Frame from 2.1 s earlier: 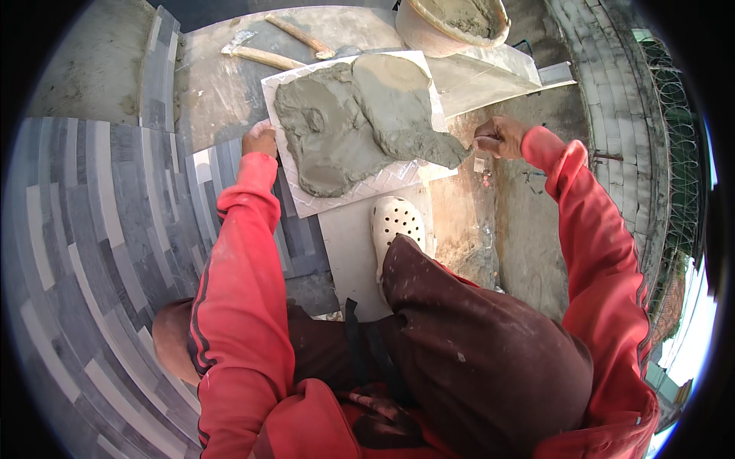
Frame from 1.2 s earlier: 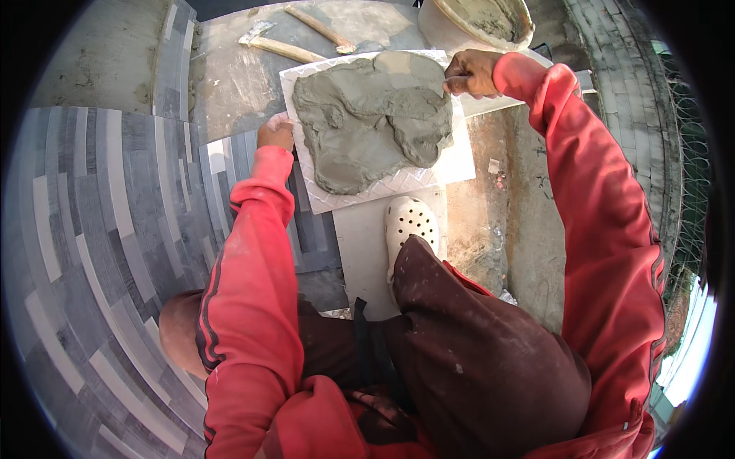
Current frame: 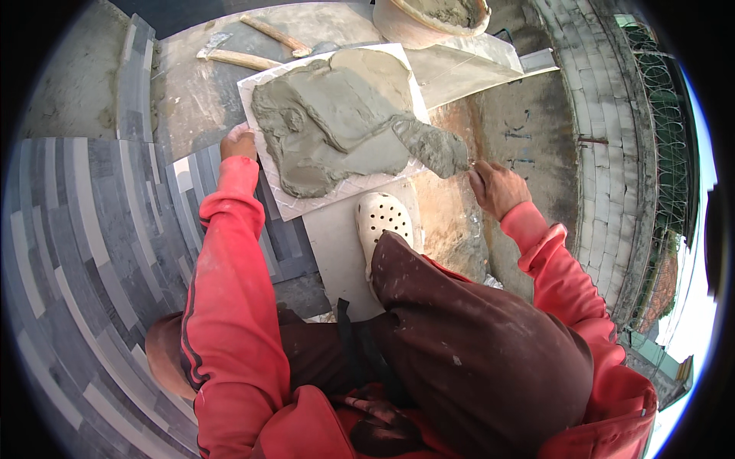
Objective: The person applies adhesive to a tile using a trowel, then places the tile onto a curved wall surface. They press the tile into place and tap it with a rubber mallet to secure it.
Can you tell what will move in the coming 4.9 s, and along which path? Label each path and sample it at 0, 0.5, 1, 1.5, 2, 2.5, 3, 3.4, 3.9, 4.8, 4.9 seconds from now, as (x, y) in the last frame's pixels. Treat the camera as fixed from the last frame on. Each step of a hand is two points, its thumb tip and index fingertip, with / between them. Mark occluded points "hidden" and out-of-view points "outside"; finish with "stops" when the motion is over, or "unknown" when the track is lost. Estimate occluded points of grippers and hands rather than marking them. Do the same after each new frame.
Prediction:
wooden-handled trowel: (448, 154) (451, 139) (456, 146) (388, 142) (325, 102) (290, 101) (323, 102) (336, 164) (351, 161) (396, 87) (394, 84)
right hand: (473, 173)/(482, 176) (481, 152)/(490, 166) (494, 170)/(499, 164) (430, 143)/(430, 132) (361, 101)/(366, 92) (321, 99)/(337, 100) (352, 91)/(375, 100) (367, 153)/(385, 153) (392, 163)/(402, 151) (436, 95)/(446, 113) (432, 92)/(442, 109)

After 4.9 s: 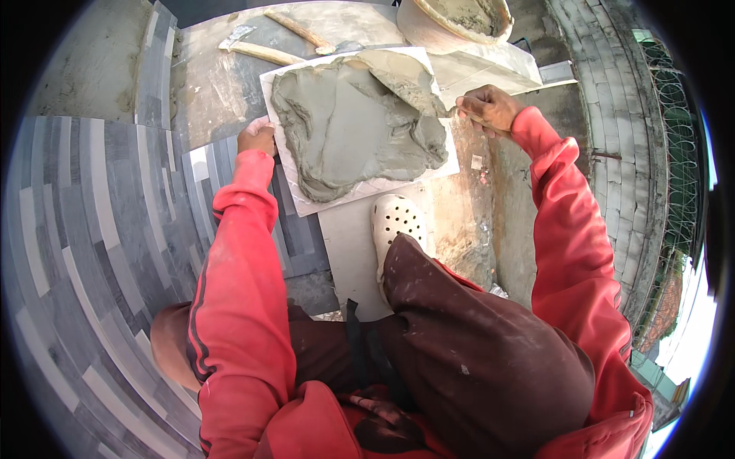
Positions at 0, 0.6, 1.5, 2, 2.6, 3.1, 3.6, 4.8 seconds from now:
gray striped square tile: (357, 126) (363, 125) (369, 123) (370, 121) (364, 123) (362, 125) (358, 122) (361, 78)
wooden-handled trowel: (423, 92) (419, 71) (459, 124) (496, 130) (481, 101) (455, 123) (480, 11) outside
left hand: (271, 121)/(276, 116) (277, 119)/(281, 113) (283, 118)/(285, 111) (283, 114)/(286, 108) (275, 117)/(279, 113) (276, 119)/(280, 112) (269, 122)/(271, 114) (267, 93)/(274, 88)
right hand: (459, 103)/(467, 120) (445, 67)/(459, 82) (489, 138)/(487, 144) (522, 147)/(528, 157) (504, 114)/(508, 125) (491, 136)/(496, 148) (506, 5)/(503, 11) (450, 72)/(440, 75)

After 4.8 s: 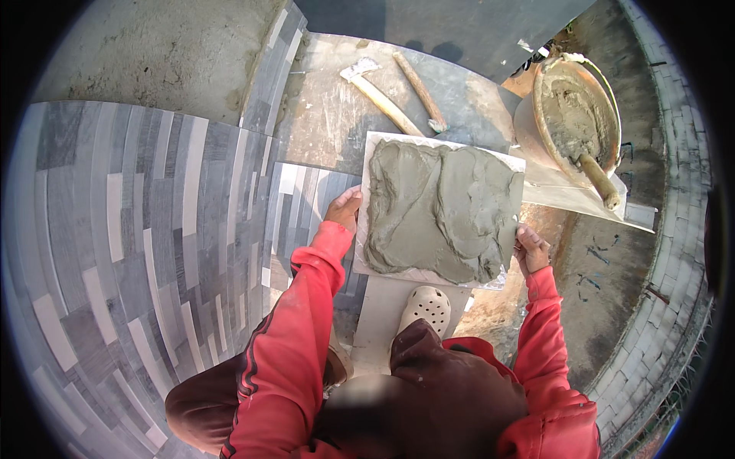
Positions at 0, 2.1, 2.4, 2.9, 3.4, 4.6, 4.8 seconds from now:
gray striped square tile: (441, 210) (215, 193) (240, 136) (208, 9) (258, 3) (239, 20) (236, 13)
left hand: (359, 192)/(367, 184) (124, 162)/(145, 148) (119, 129)/(141, 119) (130, 108)/(147, 90) (198, 101)/(207, 90) (182, 103)/(190, 94) (182, 93)/(194, 83)
right hand: (521, 228)/(512, 225) (475, 151)/(483, 60) outside/(498, 2) unknown

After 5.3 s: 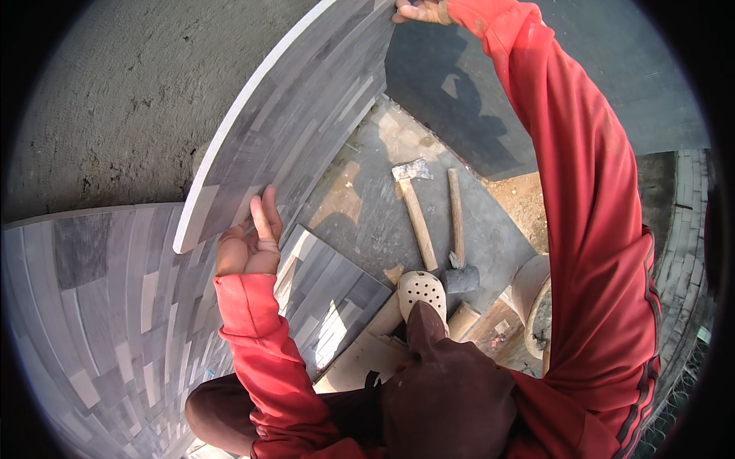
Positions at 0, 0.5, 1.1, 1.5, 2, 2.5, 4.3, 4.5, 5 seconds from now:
gray striped square tile: (304, 109) (256, 113) (221, 125) (217, 129) (280, 73) (357, 48) (466, 81) (487, 106) (547, 42)
left hand: (242, 213)/(262, 197) (221, 219)/(240, 202) (185, 222)/(213, 211) (183, 226)/(220, 223) (217, 202)/(246, 210) (219, 109)/(175, 54) (577, 88)/(588, 42) (626, 187)/(662, 182) (365, 255)/(300, 267)
right hand: (392, 1)/outside outside outside outside outside outside (477, 134)/(476, 141) (453, 164)/(436, 161) (661, 108)/(639, 80)

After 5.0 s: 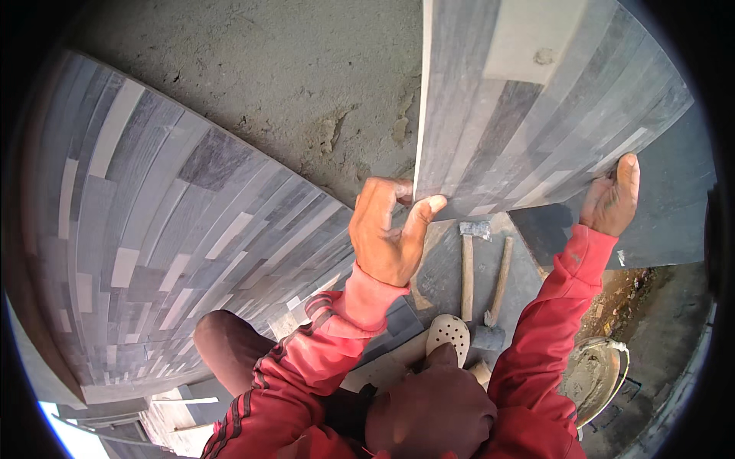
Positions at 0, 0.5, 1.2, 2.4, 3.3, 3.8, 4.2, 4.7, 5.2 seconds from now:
gray striped square tile: (534, 120) (401, 133) (356, 165) (361, 149) (360, 146) (341, 148) (408, 139) (485, 159) (469, 162)
left hand: (439, 199)/(409, 194) (422, 189)/(432, 187) (384, 174)/(396, 171) (393, 160)/(403, 162) (384, 159)/(396, 163) (350, 211)/(349, 201) (329, 138)/(334, 113) (446, 146)/(436, 136) (441, 151)/(420, 138)
right hand: (631, 156)/(623, 142) (460, 93)/(473, 65) (343, 134)/(338, 114) (359, 106)/(359, 92) (354, 157)/(403, 96) (349, 160)/(405, 97) (390, 158)/(453, 116) (454, 179)/(479, 181) (445, 178)/(463, 179)

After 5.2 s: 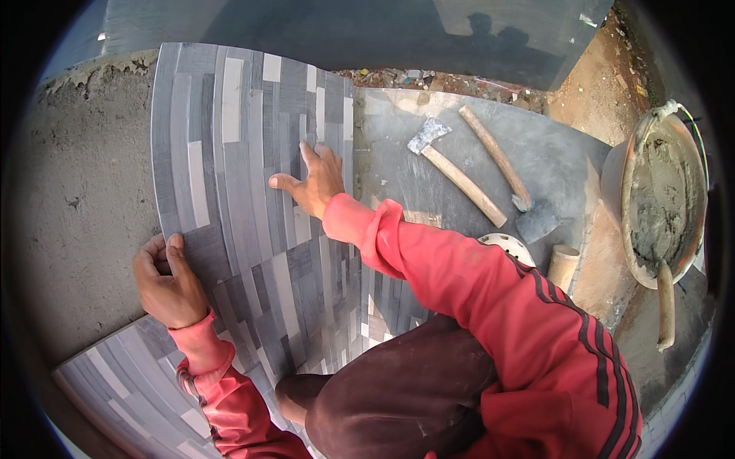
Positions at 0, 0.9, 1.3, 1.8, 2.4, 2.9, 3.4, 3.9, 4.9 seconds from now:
gray striped square tile: (255, 155) (227, 222) (228, 213) (233, 218) (225, 291) (203, 323) (247, 206) (256, 212) (261, 221)
left hand: (174, 233)/(163, 241) (157, 263)/(153, 268) (156, 259)/(154, 264) (158, 268)/(155, 272) (168, 300)/(160, 301) (157, 327)/(149, 323) (299, 251)/(313, 242) (307, 234)/(314, 229) (302, 249)/(321, 230)
right hand: (270, 184)/(308, 147) (269, 145)/(292, 118) (255, 97)/(260, 83) (264, 102)/(270, 85) (404, 221)/(413, 196) (392, 198)/(402, 177) (303, 105)/(298, 97) (276, 112)/(278, 103) (282, 117)/(287, 107)

